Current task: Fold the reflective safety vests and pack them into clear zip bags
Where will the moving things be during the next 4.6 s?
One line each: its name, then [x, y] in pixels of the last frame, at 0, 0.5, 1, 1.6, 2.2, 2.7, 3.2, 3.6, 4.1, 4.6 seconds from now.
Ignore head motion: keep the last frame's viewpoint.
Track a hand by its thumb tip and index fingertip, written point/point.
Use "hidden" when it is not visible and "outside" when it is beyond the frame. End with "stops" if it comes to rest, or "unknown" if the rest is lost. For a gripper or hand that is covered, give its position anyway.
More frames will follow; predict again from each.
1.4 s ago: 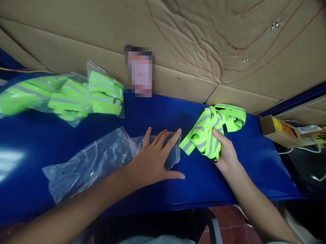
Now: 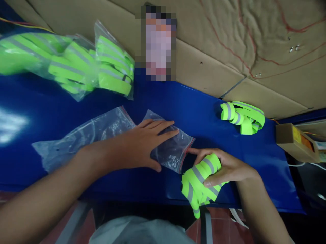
folded neon reflective vest: [202, 183] [197, 179] [211, 155] [223, 133] [202, 147] [198, 150] [198, 156] [200, 155] [196, 160] [195, 167]
clear zip bag: [160, 142] [163, 140] [170, 136] [175, 133] [158, 141] [154, 142] [154, 146] [159, 157] [148, 179] [145, 188]
left hand: [161, 167]/[180, 133] [179, 177]/[193, 140] [175, 149]/[187, 111] [186, 155]/[188, 114] [188, 174]/[194, 125] [187, 169]/[189, 122] [188, 177]/[191, 123] [191, 162]/[189, 122] [189, 153]/[181, 147] [182, 157]/[177, 158]
right hand: [207, 191]/[196, 169] [208, 184]/[198, 162] unknown

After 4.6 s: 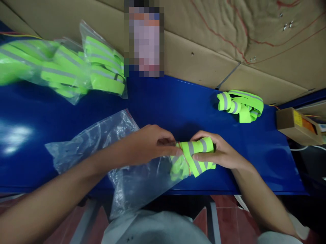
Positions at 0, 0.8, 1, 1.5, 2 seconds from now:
folded neon reflective vest: [193, 157] [189, 149] [189, 149] [196, 136] [193, 157]
clear zip bag: [145, 180] [149, 167] [154, 166] [158, 156] [159, 139]
left hand: [179, 149]/[174, 150] [186, 139]/[183, 137] [189, 144]/[186, 137] [186, 145]/[184, 122] [173, 145]/[199, 135]
right hand: [193, 157]/[193, 144] [193, 146]/[191, 136] [190, 142]/[192, 135] [196, 144]/[202, 127] [198, 157]/[188, 154]

